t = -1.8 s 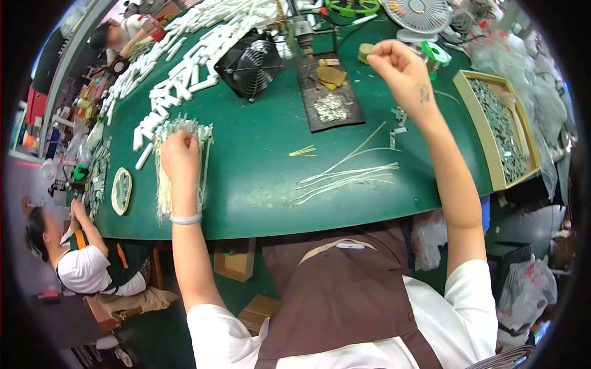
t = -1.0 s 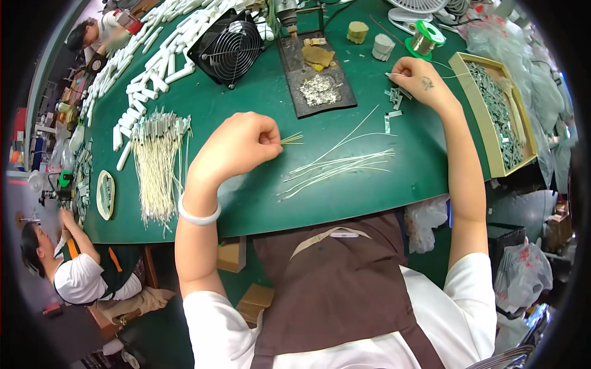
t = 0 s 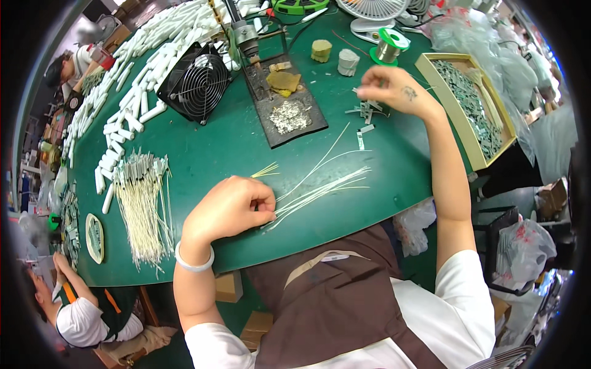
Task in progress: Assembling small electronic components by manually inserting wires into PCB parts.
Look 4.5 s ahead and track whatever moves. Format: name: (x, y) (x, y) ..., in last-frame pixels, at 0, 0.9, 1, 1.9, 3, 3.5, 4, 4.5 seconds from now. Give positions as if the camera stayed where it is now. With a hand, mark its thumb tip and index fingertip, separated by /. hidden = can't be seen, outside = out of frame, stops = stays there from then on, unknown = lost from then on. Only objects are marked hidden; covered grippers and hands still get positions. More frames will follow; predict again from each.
round bundle of short white wires: (348, 62) (348, 62) (348, 62) (269, 146) (265, 154) (265, 157) (264, 157) (260, 161)
thin silver solder wire strand: (425, 89) (401, 95) stops
left hand: (268, 215)/(265, 210) (264, 178)/(260, 176) (264, 179)/(260, 176) (286, 168)/(279, 140) (273, 159)/(271, 139) (268, 155)/(274, 142) (266, 153)/(272, 140) (271, 159)/(272, 147)
right hand: (360, 93)/(369, 85) (335, 60)/(341, 34) (331, 56)/(336, 31) (282, 153)/(272, 122) (279, 143)/(275, 139) (278, 138)/(274, 141) (281, 140)/(275, 141) (277, 148)/(278, 149)

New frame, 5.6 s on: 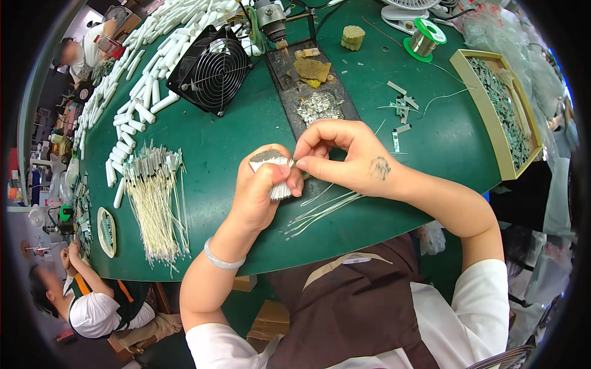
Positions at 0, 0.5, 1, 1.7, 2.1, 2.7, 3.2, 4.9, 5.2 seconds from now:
round bundle of short white wires: (272, 171) (272, 171) (273, 172) (263, 167) (240, 155) (271, 156) (347, 62) (383, 51) (383, 51)
small green and white circuit board: (395, 141) (395, 141) (395, 141) (395, 141) (395, 141) (395, 141) (395, 141) hidden (315, 149)
thin silver solder wire strand: (440, 96) (440, 96) (440, 96) (440, 96) (440, 96) (440, 96) (440, 96) (439, 87) (420, 99)
short white wire: hidden hidden (297, 167) (290, 160) (276, 167) (299, 166) stops
left hand: (281, 167)/(289, 162) (290, 170)/(287, 168) (290, 172)/(290, 166) (281, 166)/(284, 160) (257, 149)/(257, 141) (294, 165)/(287, 144) (297, 172)/(249, 109) (292, 171)/(289, 167) (298, 179)/(294, 177)
right hand: (303, 169)/(300, 164) (303, 172)/(302, 168) (303, 170)/(304, 166) (303, 149)/(309, 151) (297, 150)/(302, 148) (304, 155)/(302, 141) (348, 73)/(354, 53) (364, 121)/(349, 112) (323, 149)/(319, 136)

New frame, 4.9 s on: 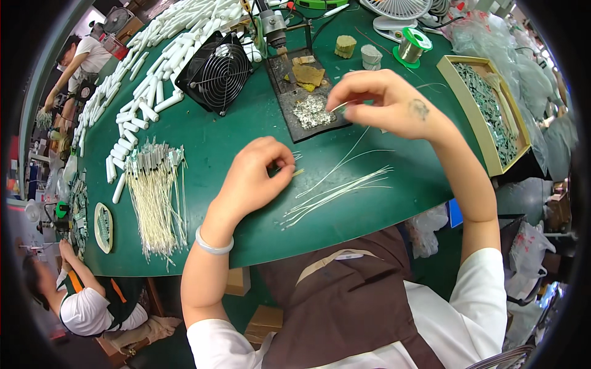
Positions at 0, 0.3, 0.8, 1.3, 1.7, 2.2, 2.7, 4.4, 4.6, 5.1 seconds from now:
small green and white circuit board: hidden (309, 142) (308, 155) (307, 156) (304, 153) (302, 153) (298, 138) (294, 95) (293, 95) (305, 128)
thin silver solder wire strand: (420, 87) (402, 97) (392, 108) (388, 111) (388, 111) (386, 112) (387, 105) (388, 99) (389, 99) (384, 108)
short yellow wire: hidden hidden (298, 174) (297, 160) (295, 156) (292, 151) (289, 146) hidden hidden hidden
left hand: (287, 167)/(284, 163) (292, 175)/(289, 172) (291, 165)/(285, 168) (296, 163)/(292, 161) (300, 163)/(295, 162) (299, 159)/(294, 160) (292, 148)/(287, 149) (293, 100)/(287, 101) (290, 102)/(285, 103) (291, 129)/(286, 130)
right hand: (352, 118)/(339, 111) (316, 142)/(312, 132) (320, 152)/(314, 146) (315, 155)/(312, 152) (311, 151)/(302, 150) (309, 150)/(300, 149) (308, 135)/(304, 131) (312, 100)/(317, 97) (314, 100)/(321, 99) (329, 175)/(328, 167)

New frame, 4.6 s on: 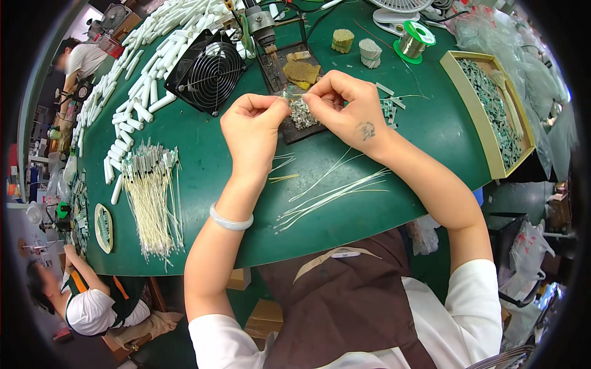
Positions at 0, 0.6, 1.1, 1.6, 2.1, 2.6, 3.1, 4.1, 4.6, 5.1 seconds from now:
small green and white circuit board: (286, 95) (298, 130) (287, 161) (283, 188) (292, 171) (301, 153) (299, 152) (297, 148) stops
thin silver solder wire strand: (388, 98) (382, 108) (378, 113) (379, 113) (399, 98) (399, 102) (394, 101) (383, 107) stops
long white wire: (323, 176) (323, 176) (307, 190) (293, 189) (246, 212) (246, 215) (255, 204) hidden hidden hidden
left hand: (284, 101)/(279, 102) (285, 130)/(279, 132) (279, 168)/(281, 163) (291, 200)/(290, 196) (266, 197)/(267, 191) (295, 168)/(293, 163) (291, 163)/(292, 157) (295, 153)/(296, 149) (292, 148)/(294, 148) (293, 148)/(294, 148)
right hand: (308, 100)/(316, 98) (324, 178)/(323, 169) (323, 180)/(324, 176) (321, 179)/(322, 172) (330, 147)/(332, 145) (327, 147)/(320, 141) (319, 150)/(311, 142) (309, 148)/(310, 142) (311, 148)/(307, 139) (307, 149)/(304, 139)

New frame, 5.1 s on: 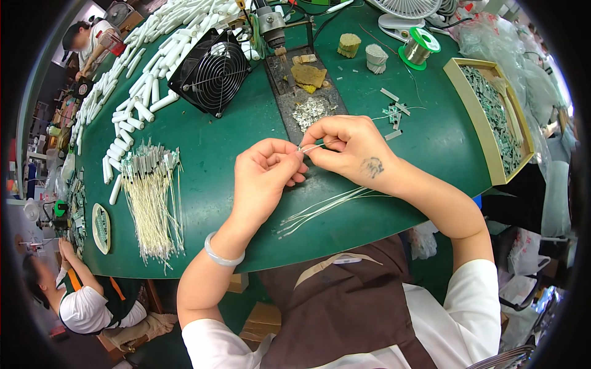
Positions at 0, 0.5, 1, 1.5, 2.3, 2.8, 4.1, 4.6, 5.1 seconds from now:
small green and white circuit board: (300, 149) (298, 149) (298, 147) (298, 149) (296, 144) (298, 119) (296, 104) (296, 99) (292, 97)
thin silver solder wire strand: (388, 115) (387, 113) (389, 115) (387, 117) (388, 114) (396, 103) stops
left hand: (299, 153)/(299, 153) (296, 153)/(297, 153) (296, 154)/(295, 154) (298, 154)/(296, 155) (297, 148)/(296, 150) (292, 120)/(294, 121) (291, 109)/(293, 109) (291, 103)/(293, 104) (289, 101)/(291, 103)
right hand: (313, 154)/(310, 144) (314, 154)/(311, 146) (313, 146)/(311, 139) (310, 150)/(310, 148) (305, 141)/(309, 143) (316, 109)/(323, 105) (314, 105)/(323, 103) stops

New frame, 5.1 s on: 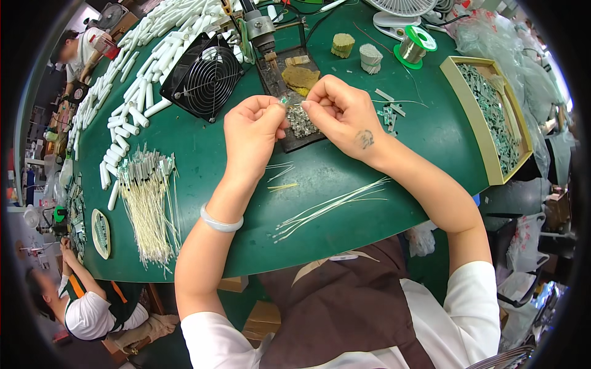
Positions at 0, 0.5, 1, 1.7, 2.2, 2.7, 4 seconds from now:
small green and white circuit board: (284, 101) (269, 117) (270, 129) (293, 154) (293, 147) (288, 128) (286, 105)
thin silver solder wire strand: (390, 101) (373, 112) (370, 112) (377, 110) (383, 116) (386, 110) (390, 103)
short white wire: (280, 164) (280, 164) (278, 164) (299, 150) (299, 140) hidden hidden
left hand: (281, 105)/(283, 107) (264, 122)/(268, 127) (265, 136)/(268, 137) (289, 158)/(288, 160) (291, 153)/(288, 153) (284, 131)/(284, 132) (279, 108)/(281, 107)
right hand: (306, 107)/(315, 106) (305, 168)/(303, 162) (303, 168)/(305, 164) (305, 155)/(307, 148) (303, 144)/(306, 140) (304, 123)/(312, 122) (303, 105)/(307, 103)

